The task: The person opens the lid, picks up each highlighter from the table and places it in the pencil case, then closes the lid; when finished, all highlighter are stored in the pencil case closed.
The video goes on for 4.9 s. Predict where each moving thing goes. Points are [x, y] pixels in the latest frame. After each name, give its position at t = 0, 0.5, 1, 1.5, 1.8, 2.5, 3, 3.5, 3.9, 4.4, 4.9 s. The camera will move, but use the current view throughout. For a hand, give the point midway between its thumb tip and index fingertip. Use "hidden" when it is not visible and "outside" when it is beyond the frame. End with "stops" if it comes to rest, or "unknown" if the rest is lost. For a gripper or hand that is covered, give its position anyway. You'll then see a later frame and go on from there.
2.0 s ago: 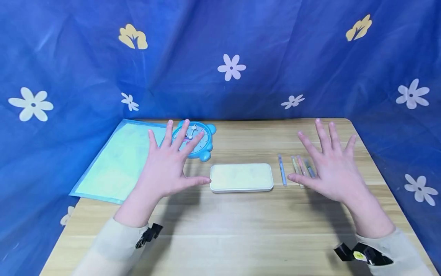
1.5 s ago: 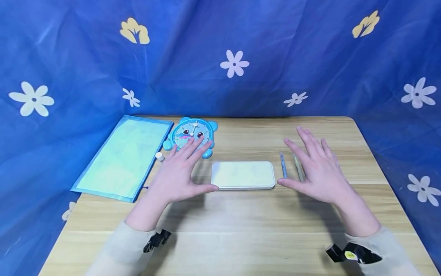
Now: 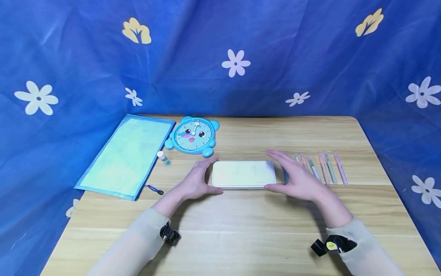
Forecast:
right hand: [254, 169] [242, 172] [235, 175] [233, 175] [234, 175] [233, 176] [233, 174] [237, 172] [238, 170] [238, 168] [241, 165]

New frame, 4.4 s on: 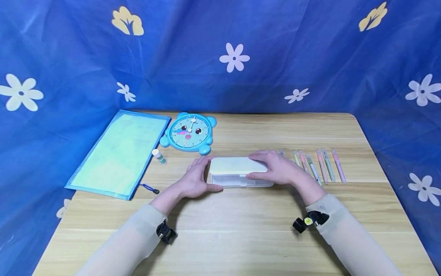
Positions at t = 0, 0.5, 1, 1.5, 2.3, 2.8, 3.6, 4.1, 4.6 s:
white pencil case with hinged lid: [241, 170] [241, 170] [242, 168] [242, 164] [243, 160] stops
right hand: [236, 167] [239, 163] [246, 156] [249, 145] [250, 135] stops

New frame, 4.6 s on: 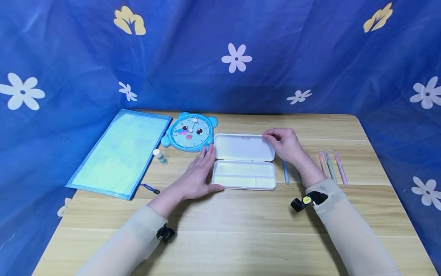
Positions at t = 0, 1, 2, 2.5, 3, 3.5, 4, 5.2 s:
right hand: [252, 136] [252, 136] [252, 136] [261, 136] [273, 144] [279, 149] [278, 156] [274, 164]

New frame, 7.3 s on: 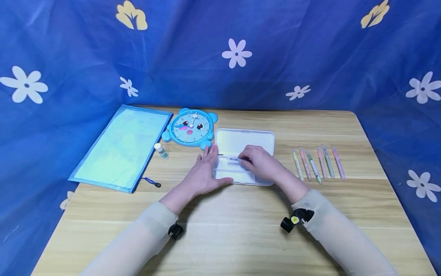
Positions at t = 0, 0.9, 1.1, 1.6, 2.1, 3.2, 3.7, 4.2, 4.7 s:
blue highlighter: [241, 160] [241, 169] stops
yellow highlighter: hidden hidden hidden hidden hidden [297, 165] [295, 160] [291, 154] [274, 152]
right hand: [227, 161] [225, 168] [226, 168] [234, 163] [258, 156] [284, 163] [284, 160] [277, 153] [259, 151]

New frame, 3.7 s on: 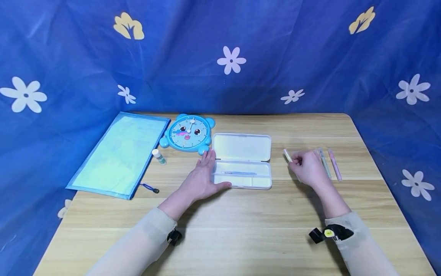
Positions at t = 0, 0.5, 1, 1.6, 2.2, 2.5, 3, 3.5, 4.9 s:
yellow highlighter: [291, 163] [287, 156] [270, 155] [244, 162] [236, 168] stops
right hand: [281, 162] [273, 156] [255, 155] [231, 164] [224, 168] [223, 169] [223, 170] [232, 165] [279, 166]

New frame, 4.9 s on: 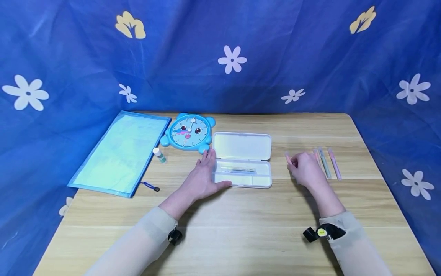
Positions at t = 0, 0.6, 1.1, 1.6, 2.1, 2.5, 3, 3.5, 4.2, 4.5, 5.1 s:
peach-pink highlighter: [291, 165] [289, 160] [269, 156] [248, 160] [236, 164] [236, 164] [237, 164] stops
right hand: [279, 165] [276, 157] [254, 155] [231, 159] [222, 165] [221, 166] [223, 166] [237, 164] [279, 158] [292, 159] [298, 164]

